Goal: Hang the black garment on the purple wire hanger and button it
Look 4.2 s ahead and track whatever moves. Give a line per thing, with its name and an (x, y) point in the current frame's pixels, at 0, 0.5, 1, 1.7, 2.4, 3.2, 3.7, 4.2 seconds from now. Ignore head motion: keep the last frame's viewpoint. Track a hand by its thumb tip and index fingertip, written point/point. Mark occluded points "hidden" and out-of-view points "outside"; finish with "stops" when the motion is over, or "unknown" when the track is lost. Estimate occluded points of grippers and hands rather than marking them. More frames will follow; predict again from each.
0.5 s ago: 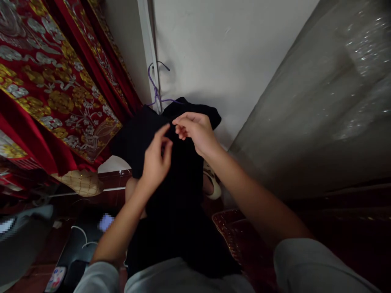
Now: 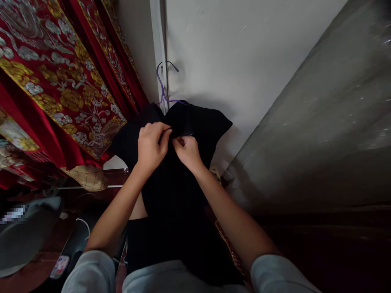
black garment: (172, 167) (180, 162) (183, 187) (167, 173) (173, 185) (179, 172) (191, 155) (191, 156)
purple wire hanger: (165, 101) (165, 101) (165, 101) (165, 101) (165, 101) (174, 112) (164, 104) (166, 102)
left hand: (170, 129)/(169, 132) (147, 161)/(149, 163) (175, 157)/(176, 151) (142, 161)/(137, 164) (118, 178)/(118, 180) (141, 142)/(146, 142) (132, 119)/(139, 117) (145, 114)/(146, 100)
right hand: (173, 142)/(174, 147) (178, 178)/(176, 183) (173, 167)/(161, 164) (177, 136)/(174, 135) (184, 147)/(182, 144) (197, 133)/(210, 139) (227, 107)/(225, 113) (204, 128)/(206, 123)

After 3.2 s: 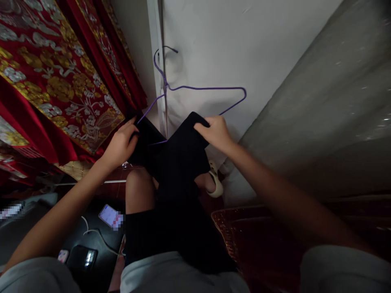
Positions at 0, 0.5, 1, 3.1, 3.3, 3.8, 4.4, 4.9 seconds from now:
black garment: (176, 165) (189, 148) (188, 150) (159, 160) (159, 161) (176, 154) (171, 153) (168, 151)
purple wire hanger: (171, 102) (160, 94) (162, 91) stops
left hand: (137, 136)/(142, 135) (127, 111)/(135, 109) (141, 105)/(141, 89) (144, 182)/(137, 175) (142, 180)/(132, 175) (175, 189)/(176, 184) (175, 184)/(179, 182) (167, 186)/(169, 185)
right hand: (195, 125)/(208, 131) (226, 98)/(224, 104) (202, 121)/(204, 116) (177, 150)/(186, 141) (168, 175)/(173, 174) (171, 179)/(176, 191) (175, 181)/(177, 184) (169, 162)/(167, 162)

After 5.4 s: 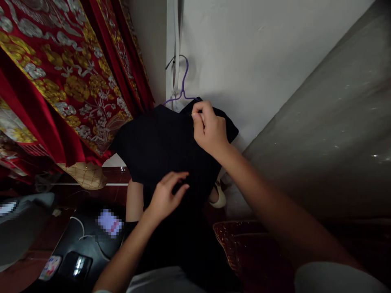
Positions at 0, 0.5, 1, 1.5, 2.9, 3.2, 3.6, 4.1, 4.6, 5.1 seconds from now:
black garment: (174, 156) (183, 171) (182, 168) (170, 161) (176, 165) (175, 187) (179, 201) (202, 179) (176, 170) (188, 170)
purple wire hanger: (183, 97) (183, 97) (183, 97) (183, 97) (183, 97) (183, 97) (183, 97) (183, 97) (183, 97) (200, 105)
left hand: (187, 183)/(189, 175) (183, 112)/(184, 118) (187, 116)/(186, 123) (119, 139)/(122, 139) (137, 148)/(139, 156) (161, 168)/(163, 163) (171, 178)/(177, 182) (158, 176)/(148, 181) (134, 148)/(122, 161) (147, 134)/(142, 140)
right hand: (193, 113)/(189, 113) (190, 126)/(183, 123) (185, 117)/(187, 127) (182, 163)/(187, 171) (182, 183)/(184, 192) (170, 189)/(178, 168) (186, 189)/(180, 174) (247, 136)/(246, 133) (189, 127)/(186, 131) (216, 137)/(219, 142)

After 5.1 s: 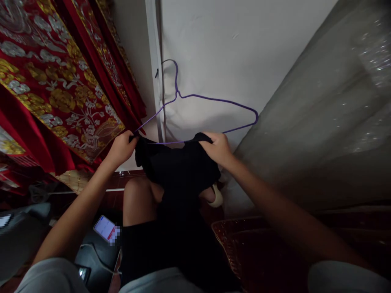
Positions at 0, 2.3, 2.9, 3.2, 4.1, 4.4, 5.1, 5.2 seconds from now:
black garment: (178, 173) (184, 159) (167, 189) (145, 206) (178, 158) (184, 163) (166, 160) (166, 161)
purple wire hanger: (180, 112) (172, 103) (139, 124) (132, 156) (162, 111) stops
left hand: (138, 140)/(133, 145) (134, 121)/(137, 120) (160, 129)/(160, 127) (139, 166)/(142, 166) (151, 154)/(145, 146) (165, 153)/(161, 163) (167, 186)/(171, 185) (168, 190)/(174, 183)
right hand: (202, 139)/(206, 144) (243, 108)/(232, 123) (192, 220)/(175, 189) (182, 150)/(182, 129) (236, 90)/(224, 102) (243, 110)/(226, 115) (172, 190)/(174, 199) (171, 191)/(173, 201)

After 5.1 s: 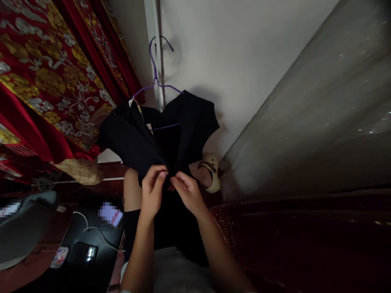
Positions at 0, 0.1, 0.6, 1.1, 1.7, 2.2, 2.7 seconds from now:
black garment: (164, 148) (165, 149) (174, 146) (171, 145) (166, 145) (166, 150) (177, 152)
left hand: (165, 173)/(169, 172) (167, 178)/(172, 171) (173, 181)/(175, 176) (168, 182)/(170, 177) (169, 168)/(171, 162) (126, 85)/(133, 94) (149, 156)/(150, 163)
right hand: (170, 178)/(173, 186) (170, 179)/(172, 188) (169, 181)/(176, 179) (170, 172)/(172, 177) (169, 94)/(173, 103) (167, 125)/(172, 131) (170, 171)/(169, 166)

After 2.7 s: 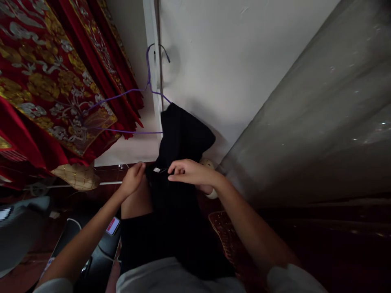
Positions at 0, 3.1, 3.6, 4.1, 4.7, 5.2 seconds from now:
black garment: (176, 159) (186, 151) (180, 147) (157, 185) (147, 213) (164, 146)
purple wire hanger: (145, 104) (151, 91) (154, 91) (118, 131) (155, 151) (167, 94)
left hand: (147, 162)/(148, 169) (134, 113)/(142, 109) (131, 117)/(138, 108) (130, 129)/(118, 133) (160, 159)/(159, 152) (130, 161)/(130, 160)

